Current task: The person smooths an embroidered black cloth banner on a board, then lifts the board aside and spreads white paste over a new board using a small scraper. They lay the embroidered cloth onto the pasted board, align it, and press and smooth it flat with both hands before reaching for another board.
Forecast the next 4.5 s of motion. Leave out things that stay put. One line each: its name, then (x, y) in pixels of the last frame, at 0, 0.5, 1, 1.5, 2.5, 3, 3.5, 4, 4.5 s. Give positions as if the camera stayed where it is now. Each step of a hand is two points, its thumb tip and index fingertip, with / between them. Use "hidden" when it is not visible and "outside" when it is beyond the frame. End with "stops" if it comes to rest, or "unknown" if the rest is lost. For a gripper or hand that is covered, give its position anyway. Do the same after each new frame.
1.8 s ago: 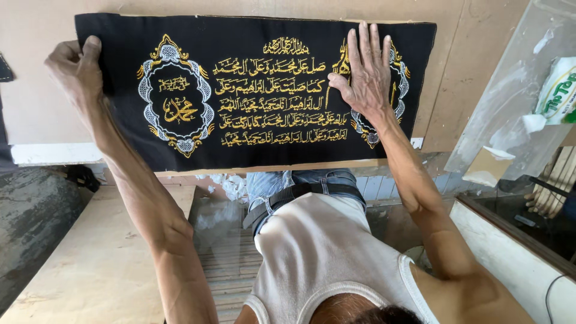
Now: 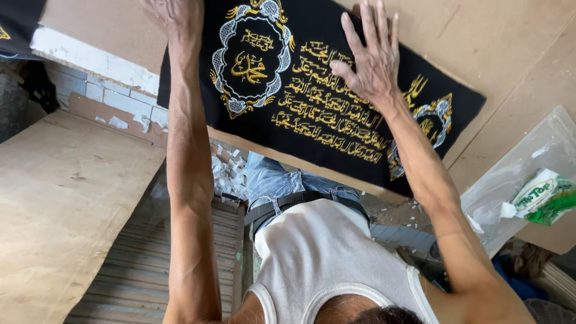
black cloth banner with gold embroidery: (320, 95) (314, 106) (313, 106) (311, 101) (311, 95) (304, 95) (308, 93) (316, 102) (314, 114)
right hand: (331, 65)/(344, 16) (334, 70)/(357, 27) (329, 74)/(352, 27) (281, 72)/(288, 15) (225, 132)/(206, 85) (226, 136)/(206, 93) (236, 147)/(205, 113) (257, 76)/(245, 36) (268, 116)/(291, 80)

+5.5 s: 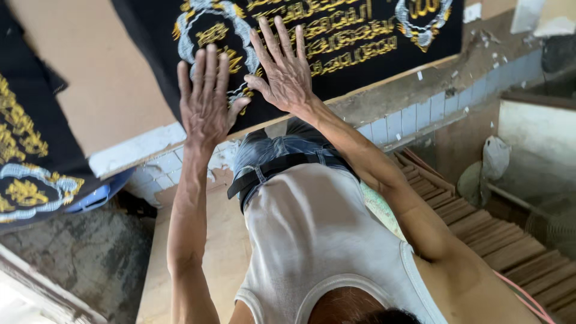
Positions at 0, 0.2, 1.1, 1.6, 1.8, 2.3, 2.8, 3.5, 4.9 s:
black cloth banner with gold embroidery: (297, 31) (293, 45) (283, 46) (297, 32) (301, 29) (301, 35) (300, 28) (298, 27) (287, 27)
left hand: (253, 98)/(223, 54) (249, 103)/(219, 61) (365, 114)/(379, 72) (331, 61)/(320, 13) (307, 29)/outside (190, 22)/outside (309, 14)/outside (322, 21)/outside outside
right hand: (242, 79)/(249, 29) (315, 56)/(335, 21) (419, 40)/(447, 17) (353, 29)/outside (317, 4)/outside outside (307, 15)/outside outside outside

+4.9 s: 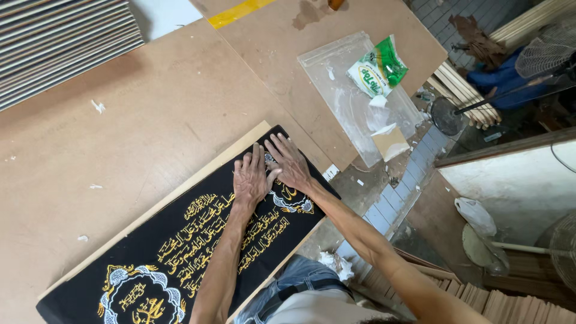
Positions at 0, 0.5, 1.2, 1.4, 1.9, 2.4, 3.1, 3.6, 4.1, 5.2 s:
left hand: (280, 169)/(259, 146) (281, 184)/(256, 160) (284, 192)/(257, 164) (284, 192)/(257, 165) (279, 188)/(250, 163) (263, 202)/(232, 174) (147, 276)/(96, 268) (135, 287)/(90, 276) (130, 291)/(78, 286) outside
right hand: (267, 165)/(268, 141) (270, 166)/(274, 138) (267, 168)/(261, 147) (265, 157)/(263, 135) (265, 168)/(265, 140) (266, 163)/(262, 134) (215, 226)/(198, 195) (170, 268)/(159, 234) (285, 167)/(289, 149) (285, 173)/(290, 148)

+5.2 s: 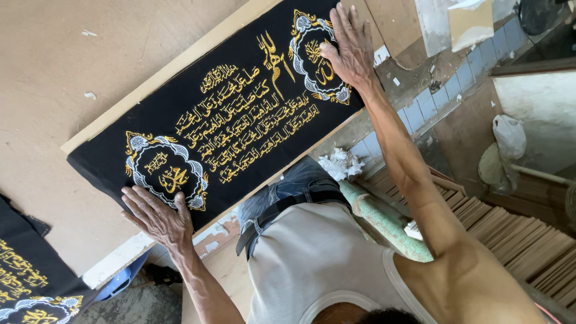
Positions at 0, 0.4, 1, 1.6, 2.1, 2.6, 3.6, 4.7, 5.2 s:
black cloth banner with gold embroidery: (234, 119) (234, 117) (235, 119) (236, 117) (232, 116) (232, 120) (236, 120) (254, 122) (252, 69)
thin tan rectangular board: (232, 115) (232, 115) (232, 115) (232, 115) (232, 115) (232, 115) (232, 115) (254, 124) (253, 74)
left hand: (179, 193)/(134, 187) (180, 194)/(134, 188) (179, 197)/(134, 191) (181, 196)/(136, 190) (182, 195)/(137, 189) (182, 191)/(139, 184) (178, 195)/(133, 190) (173, 192)/(131, 182) (128, 283)/(128, 251)
right hand: (321, 47)/(333, 11) (305, 51)/(321, 5) (307, 25)/outside unknown

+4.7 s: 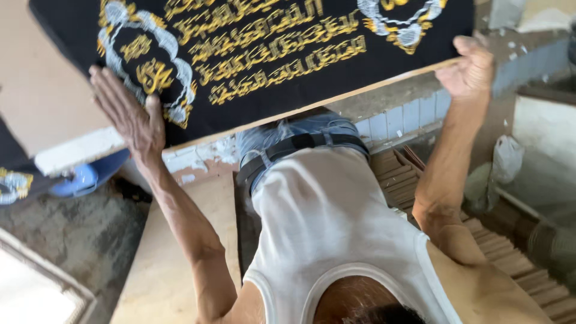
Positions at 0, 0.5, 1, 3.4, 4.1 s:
black cloth banner with gold embroidery: (265, 40) outside outside (284, 17) outside
thin tan rectangular board: (265, 42) outside outside (284, 19) outside
left hand: (152, 95)/(104, 68) (81, 180)/(90, 148) (226, 122)/(182, 109) (349, 122)/(373, 56) (241, 125)/(256, 109)
right hand: (459, 44)/(450, 21) (441, 18)/(476, 3) outside outside outside

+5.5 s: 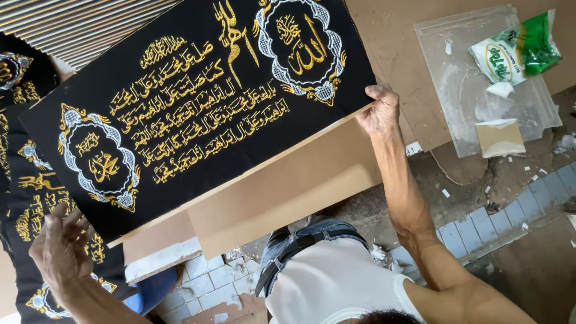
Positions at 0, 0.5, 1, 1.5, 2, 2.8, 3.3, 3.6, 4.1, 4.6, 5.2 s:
black cloth banner with gold embroidery: (203, 106) (203, 127) (217, 178) (220, 192) (220, 189) (216, 189) (214, 187) (212, 184) (212, 191) (212, 144) hidden
thin tan rectangular board: (204, 109) (205, 130) (218, 181) (221, 194) (221, 190) (218, 190) (215, 188) (214, 185) (213, 193) (213, 146) hidden
left hand: (49, 217)/(63, 210) (77, 215)/(64, 212) (270, 152)/(269, 132) (311, 148)/(304, 120) (340, 162)/(337, 127) (313, 150)/(309, 117) (271, 109)/(257, 80) (268, 114)/(257, 113) (317, 152)/(306, 120) (271, 222)/(267, 173) (231, 223)/(215, 206)
right hand: (369, 92)/(359, 72) (357, 119)/(349, 102) (328, 193)/(323, 174) (332, 206)/(329, 195) (336, 210)/(332, 200) (339, 213)/(334, 198) (339, 213)/(335, 195) (339, 210)/(334, 194) (337, 208)/(332, 193) (345, 168)/(350, 171) outside

